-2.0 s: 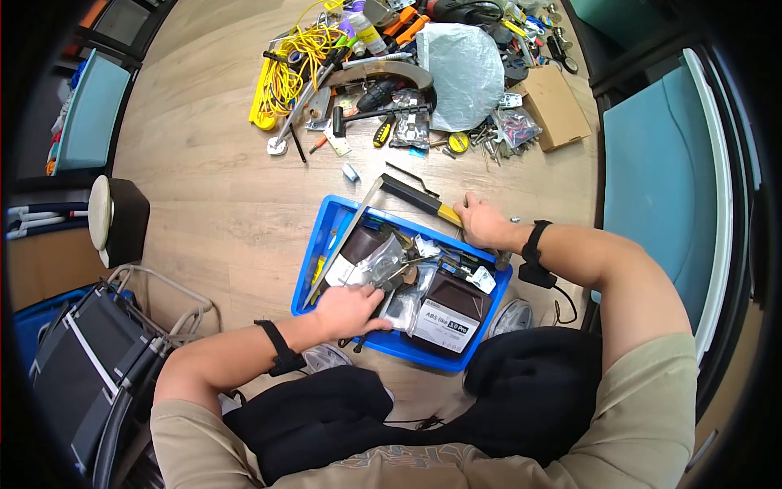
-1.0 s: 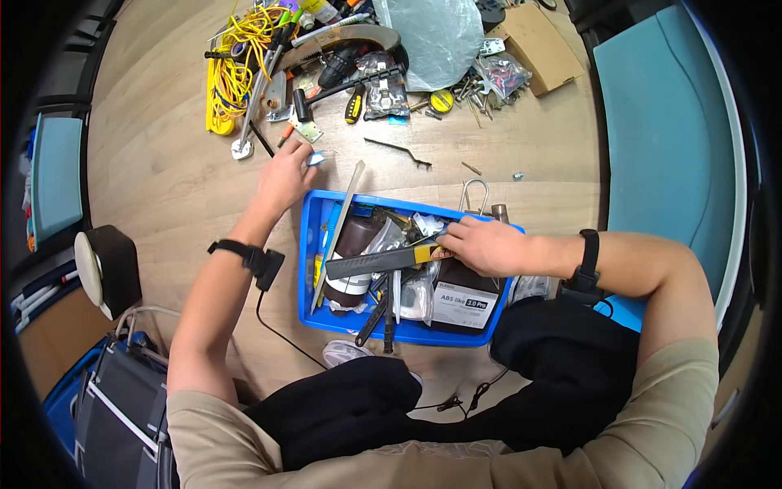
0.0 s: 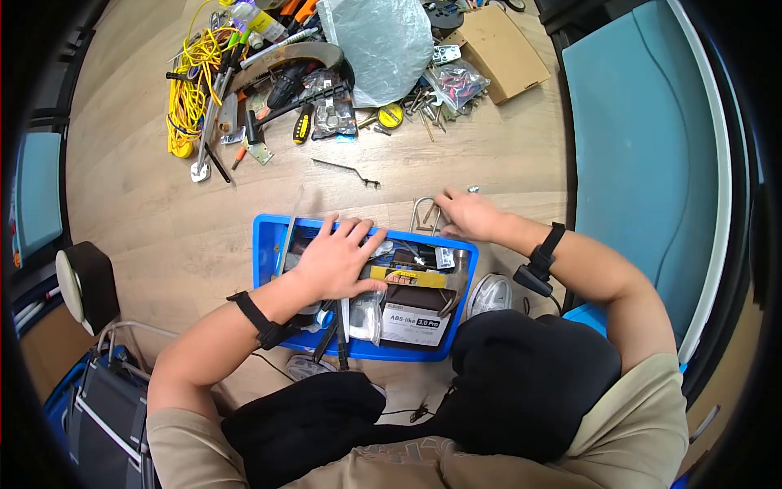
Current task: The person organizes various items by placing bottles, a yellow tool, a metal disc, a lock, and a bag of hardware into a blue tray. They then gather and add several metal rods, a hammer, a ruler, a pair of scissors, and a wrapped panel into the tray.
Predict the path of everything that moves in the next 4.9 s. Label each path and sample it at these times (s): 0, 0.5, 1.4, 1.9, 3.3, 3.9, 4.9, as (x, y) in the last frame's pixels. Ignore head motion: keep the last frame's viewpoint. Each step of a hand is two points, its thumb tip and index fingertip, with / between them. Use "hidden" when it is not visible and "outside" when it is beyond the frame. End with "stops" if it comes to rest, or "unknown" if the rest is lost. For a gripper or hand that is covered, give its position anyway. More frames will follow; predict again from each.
thin black wire brush: (347, 169) (347, 169) (310, 213) (275, 259) hidden hidden hidden
left hand: (384, 285)/(381, 231) (378, 242)/(368, 218) (288, 221)/(289, 214) (272, 277)/(265, 280) (282, 217)/(270, 197) stops
right hand: (445, 238)/(442, 210) (441, 233)/(424, 206) (443, 219)/(440, 215) (431, 217)/(430, 210) (408, 201)/(406, 171) (413, 115)/(432, 59) (438, 76)/(438, 64)

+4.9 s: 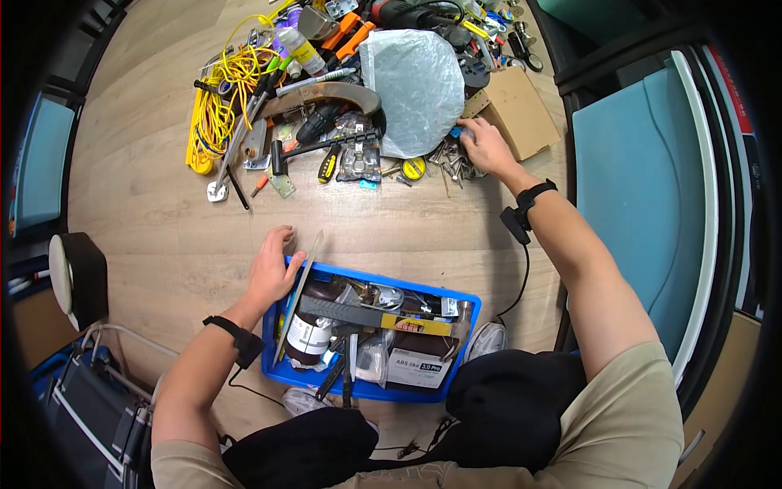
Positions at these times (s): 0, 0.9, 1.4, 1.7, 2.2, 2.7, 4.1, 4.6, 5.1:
clear bag of red and blue parts: (474, 144) (457, 152) (466, 151) (482, 152) (450, 247) (332, 339) (350, 350) stops
small white box: hidden hidden hidden hidden (410, 240) (304, 336) (318, 374) stops
plastic-wrapped metal panel: (414, 92) (414, 92) (414, 92) (414, 92) (414, 92) (414, 92) (404, 96) (420, 236) (409, 228)
left hand: (302, 252)/(290, 232) (302, 253)/(290, 232) (303, 252)/(290, 232) (303, 253)/(290, 232) (301, 252)/(287, 230) (269, 295)/(256, 268) (288, 274)/(275, 252) (246, 192)/(230, 193) (249, 218)/(250, 220)
right hand: (463, 134)/(462, 122) (450, 184)/(457, 132) (464, 168)/(466, 141) (474, 161)/(479, 145) (432, 267)/(422, 250) (359, 383)/(331, 379) (410, 92)/(416, 75) (455, 238)/(454, 218) (384, 188)/(384, 176)

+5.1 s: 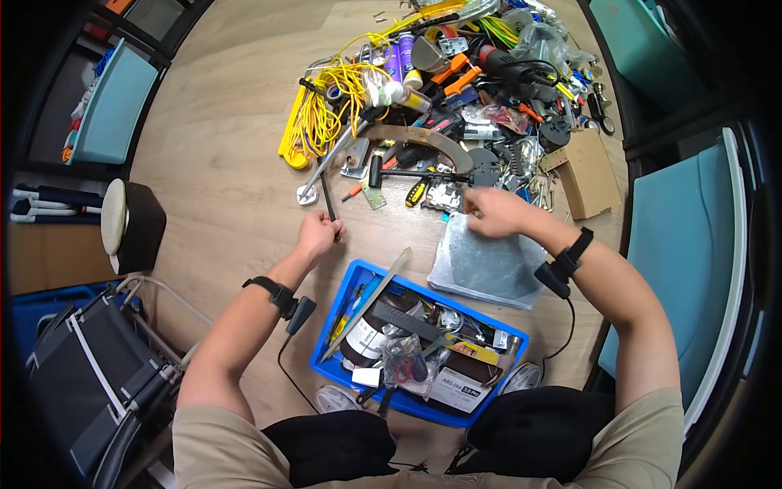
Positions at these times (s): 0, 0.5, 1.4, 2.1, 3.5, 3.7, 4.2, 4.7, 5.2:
black hacksaw blade: (328, 196) (343, 273) (350, 314) (356, 297) (367, 287) stops
black rubber mallet: (408, 174) (408, 183) (461, 355) (464, 346) stops
clear bottle with yellow and red label: (401, 94) (401, 94) (401, 94) (400, 111) (337, 338) stops
clear bag of metal hardware: (445, 193) (445, 193) (445, 193) (445, 193) (438, 190) (441, 186) (420, 199) (381, 344) (386, 350)
yellow and black screwdriver: (417, 192) (417, 192) (417, 192) (417, 192) (417, 192) (414, 194) (416, 212) (414, 390) (390, 389)
white electrical plug: (307, 194) (307, 194) (307, 194) (307, 194) (307, 194) (300, 179) (307, 209) (300, 220) (368, 307)
left hand: (337, 219)/(337, 222) (311, 335)/(310, 331) (339, 348)/(319, 344) (354, 325)/(328, 314) (325, 227)/(323, 199) (317, 208)/(313, 177) (315, 213)/(302, 197) (298, 226)/(293, 218) (357, 316)/(358, 310)
right hand: (472, 221)/(472, 211) (446, 195)/(442, 186) (489, 369)/(489, 356) (386, 140)/(365, 118) (429, 216)/(420, 173) (416, 223)/(414, 180) (416, 213)/(411, 200) (407, 383)/(384, 375) (381, 204)/(364, 180)

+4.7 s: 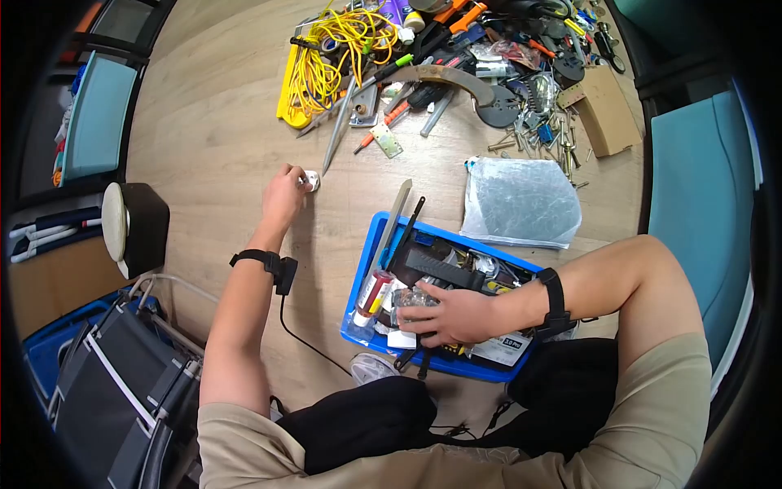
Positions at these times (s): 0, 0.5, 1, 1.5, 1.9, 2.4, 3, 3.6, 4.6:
yellow and black screwdriver: (455, 348) (430, 349) stops
white electrical plug: (310, 181) (399, 262) stops
orange ribbed stick tool: (381, 126) (368, 139) (384, 143) (421, 159) (443, 172) (453, 160) (454, 159) (460, 166) (431, 159)
grey marker pen: (435, 116) (435, 116) (435, 116) (435, 116) (435, 116) (435, 116) (456, 136) (456, 147) (473, 157)
left hand: (310, 187)/(303, 180) (389, 274)/(389, 267) (374, 258)/(366, 235) (383, 269)/(373, 240) (380, 228)/(360, 200) (453, 182)/(433, 165) (432, 163)/(430, 152) (441, 176)/(440, 164) (444, 181)/(432, 148)
right hand: (447, 341)/(423, 335) (398, 151)/(376, 128) (403, 150)/(388, 121) (442, 146)/(426, 137) (440, 138)/(446, 122) (444, 125)/(444, 121) (461, 145)/(457, 134) (478, 146)/(491, 117) (483, 157)/(492, 148)

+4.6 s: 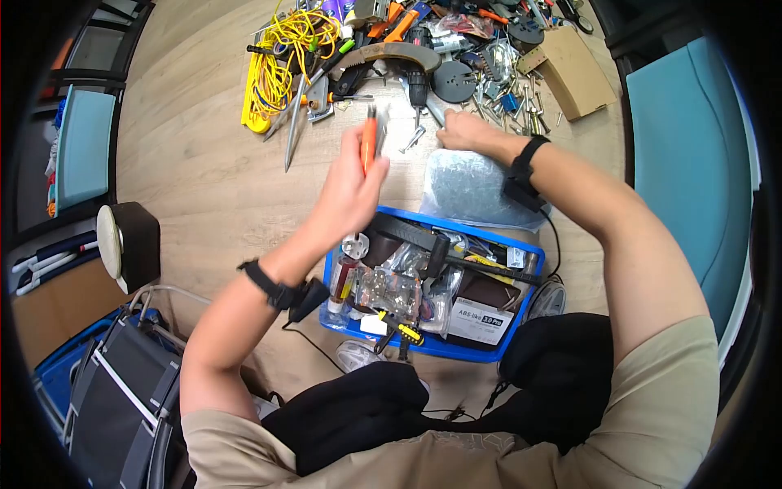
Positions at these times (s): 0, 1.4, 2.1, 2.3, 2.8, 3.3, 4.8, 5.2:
orange ribbed stick tool: (369, 142) (438, 282) stops
grey marker pen: (380, 132) (467, 285) stops
pale blue-grey tube: (436, 114) (440, 363) (452, 395) hidden hidden hidden hidden hidden
handful of long metal bolts: (530, 104) (530, 104) (530, 104) (530, 104) (528, 116) (534, 130) (526, 100) (490, 231)
left hand: (381, 161)/(369, 131) (434, 350)/(442, 324) (437, 392)/(442, 388) (429, 404)/(435, 398) (451, 391)/(448, 390) (437, 353)/(434, 348) (361, 307)/(359, 302) (355, 294)/(354, 291)
right hand: (440, 134)/(452, 124) (465, 365)/(455, 345) (474, 306)/(478, 311) (485, 191)/(483, 191) (523, 140)/(553, 113) (532, 144)/(546, 131) (530, 118)/(538, 115) (496, 257)/(495, 244)

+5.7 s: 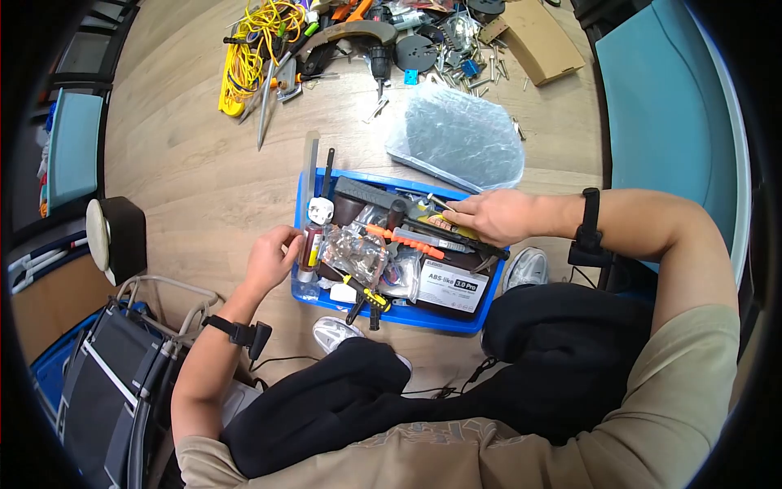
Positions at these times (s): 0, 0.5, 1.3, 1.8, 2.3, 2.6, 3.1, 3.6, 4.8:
few small metal screws: (518, 130) (513, 118) (505, 103) hidden hidden hidden hidden hidden hidden
left hand: (299, 239)/(297, 238) (290, 239)/(287, 238) (295, 246)/(292, 249) (295, 246)/(292, 251) (297, 247)/(293, 253) (294, 249)/(292, 255) (296, 253)/(292, 263) stops
right hand: (476, 232)/(446, 212) (506, 96)/(506, 82) (498, 107)/(503, 107) (439, 296)/(427, 294) (424, 321)/(403, 312) (419, 278)/(413, 268) (428, 64)/(470, 42) (442, 56)/(473, 37) (443, 44)/(451, 44)

